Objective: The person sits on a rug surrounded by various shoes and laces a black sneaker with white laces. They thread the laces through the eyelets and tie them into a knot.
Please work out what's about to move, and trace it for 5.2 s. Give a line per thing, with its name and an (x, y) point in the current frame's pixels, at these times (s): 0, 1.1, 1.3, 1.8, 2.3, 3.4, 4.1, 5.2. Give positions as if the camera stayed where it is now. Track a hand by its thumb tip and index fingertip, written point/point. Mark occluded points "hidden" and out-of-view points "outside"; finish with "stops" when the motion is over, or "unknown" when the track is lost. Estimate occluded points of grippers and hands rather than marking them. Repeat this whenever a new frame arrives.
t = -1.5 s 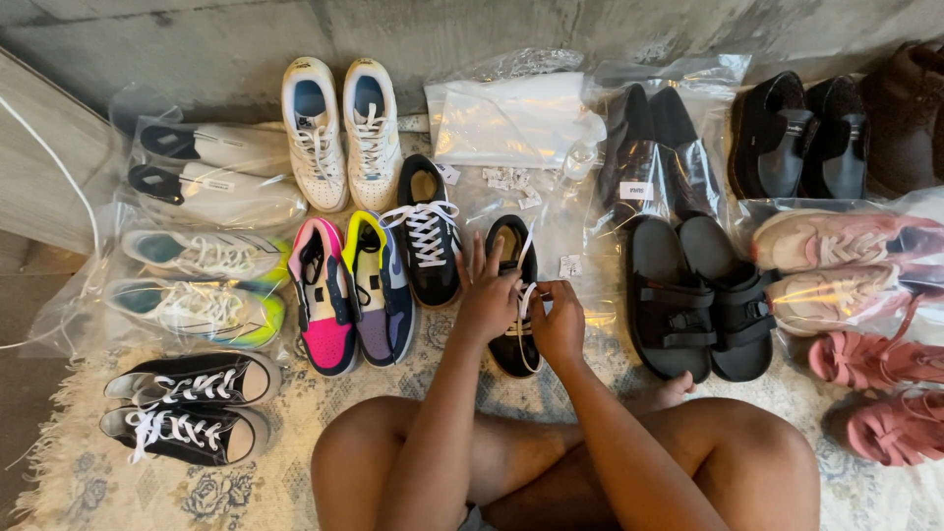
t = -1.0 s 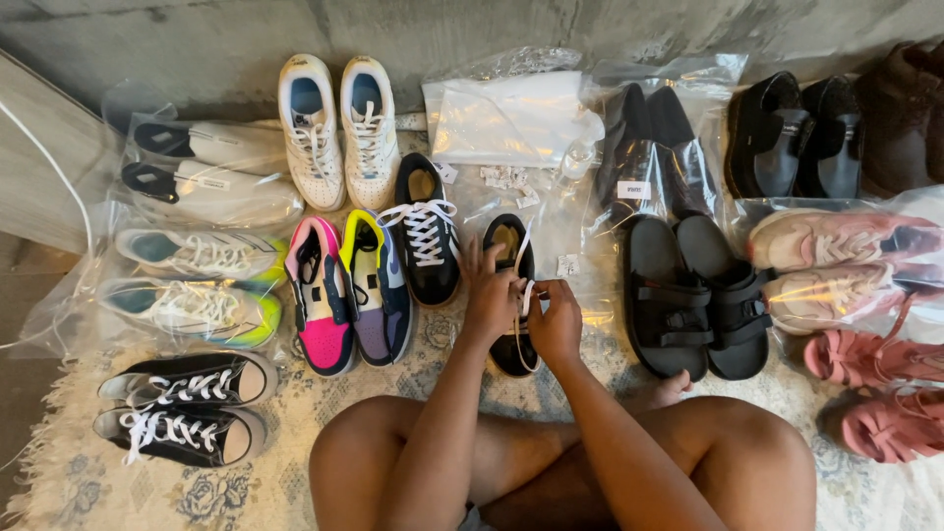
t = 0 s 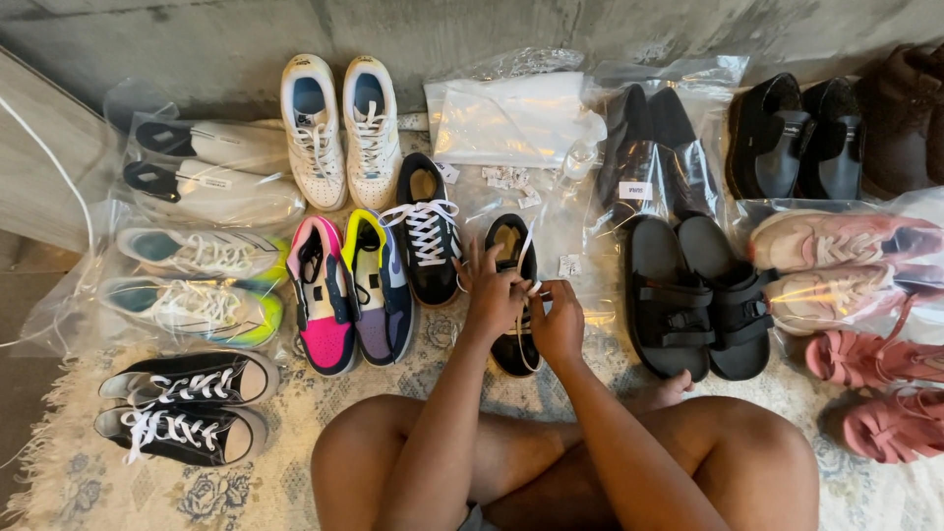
white shoelace: (527, 299) (515, 293) (514, 293) (514, 294) (515, 294) (519, 309) (526, 314) (526, 320)
left hand: (526, 278)/(526, 282) (495, 277)/(488, 285) (495, 273)/(487, 281) (489, 274)/(488, 286) (487, 271)/(481, 287) (525, 287)/(512, 276) (551, 329)/(549, 317) (557, 352)/(559, 358)
right hand: (536, 295)/(537, 294) (534, 292)/(534, 289) (535, 293)/(535, 290) (529, 291)/(529, 264) (530, 292)/(529, 266) (527, 304)/(525, 300) (543, 321)/(544, 317) (544, 338)/(545, 333)

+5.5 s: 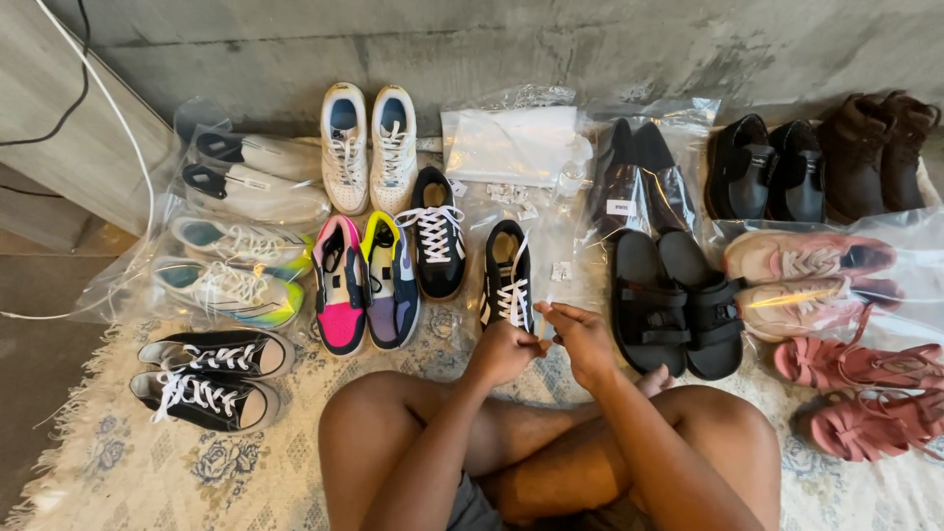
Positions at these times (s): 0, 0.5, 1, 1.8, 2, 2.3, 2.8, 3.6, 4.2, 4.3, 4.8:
left hand: (545, 353)/(545, 356) (540, 329)/(545, 328) (536, 363)/(535, 360) (550, 343)/(554, 344) (552, 332)/(549, 333) (528, 305)/(524, 312) (465, 272)/(475, 277) (474, 290)/(482, 293) (485, 286)/(489, 290) stops
right hand: (538, 302)/(537, 303) (532, 305)/(530, 306) (529, 298)/(531, 296) (543, 299)/(539, 304) (544, 293)/(534, 306) (536, 316)/(524, 311) (525, 342)/(526, 349) (555, 349)/(559, 350) (549, 351)/(555, 349) stops

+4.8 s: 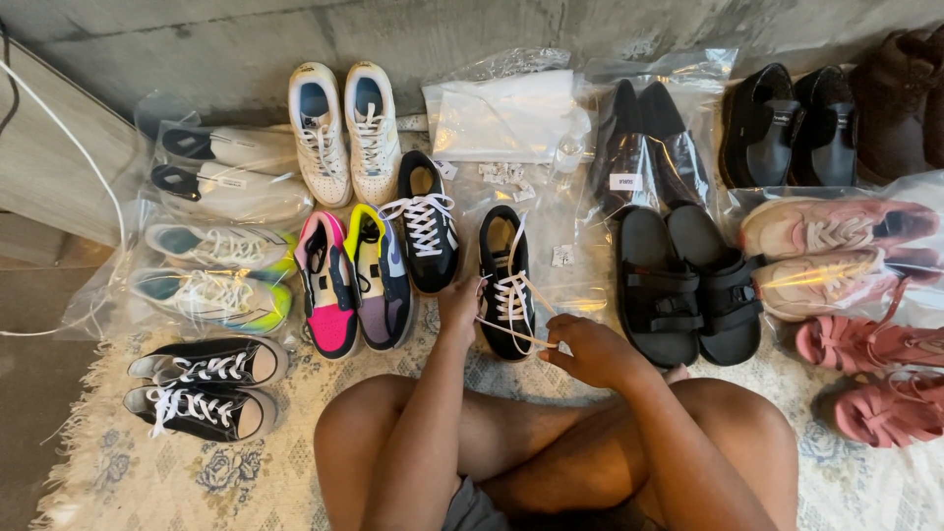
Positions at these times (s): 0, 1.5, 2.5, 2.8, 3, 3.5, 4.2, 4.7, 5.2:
left hand: (480, 279)/(484, 283) (484, 278)/(494, 284) (485, 270)/(486, 271) stops
right hand: (543, 355)/(556, 353) (528, 317)/(525, 312) (503, 269)/(502, 272) (503, 268)/(503, 274) (502, 269)/(505, 274) (505, 269)/(504, 269) (515, 282)/(508, 267) (509, 262)/(514, 269) (515, 255)/(516, 250)

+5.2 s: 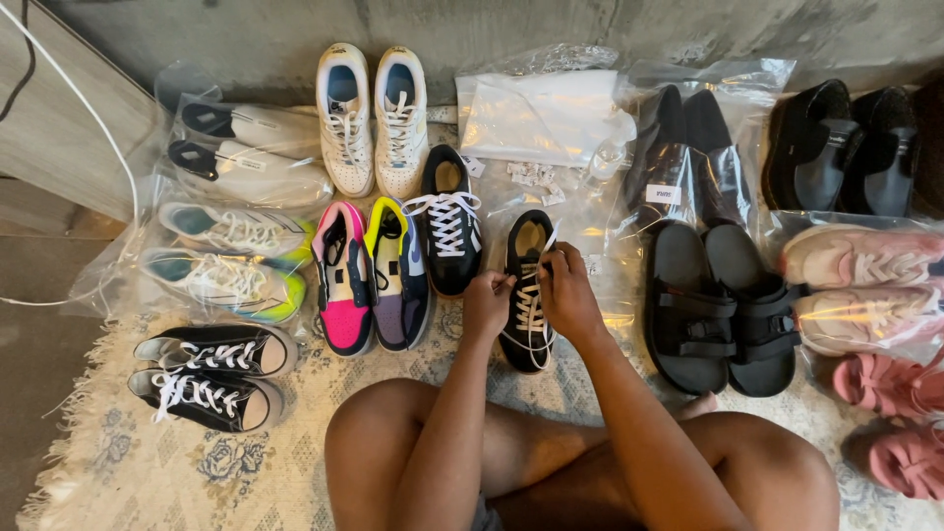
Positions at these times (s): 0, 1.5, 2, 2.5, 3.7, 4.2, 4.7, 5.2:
right hand: (542, 268)/(543, 262) (547, 270)/(545, 272) (563, 266)/(555, 272) (528, 273)/(532, 278) (530, 296)/(533, 302) (536, 282)/(535, 288) (552, 282)/(550, 293) (541, 294)/(544, 297)

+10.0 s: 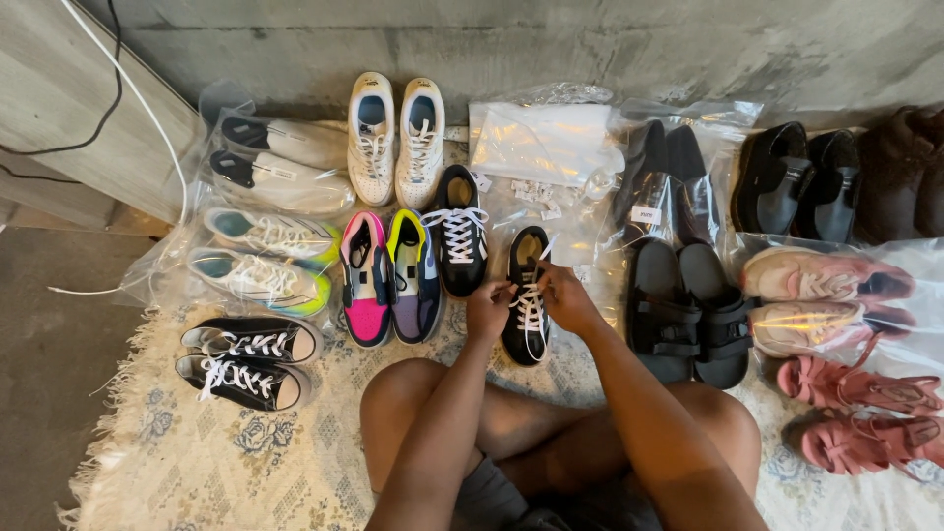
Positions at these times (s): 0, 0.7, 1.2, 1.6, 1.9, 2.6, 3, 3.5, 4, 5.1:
left hand: (511, 285)/(510, 284) (512, 287)/(512, 288) (512, 287)/(512, 288) (511, 288)/(512, 289) (511, 285)/(511, 288) (512, 285)/(512, 288) (516, 286)/(512, 288) (514, 289)/(513, 288) (512, 297)/(520, 267) (527, 294)/(517, 261)
right hand: (544, 287)/(543, 289) (526, 283)/(529, 284) (540, 282)/(537, 285) (545, 280)/(544, 277) (530, 282)/(530, 284) (531, 288)/(531, 288) (543, 282)/(537, 282) (555, 272)/(554, 269) (536, 277)/(534, 269) (542, 280)/(543, 276)

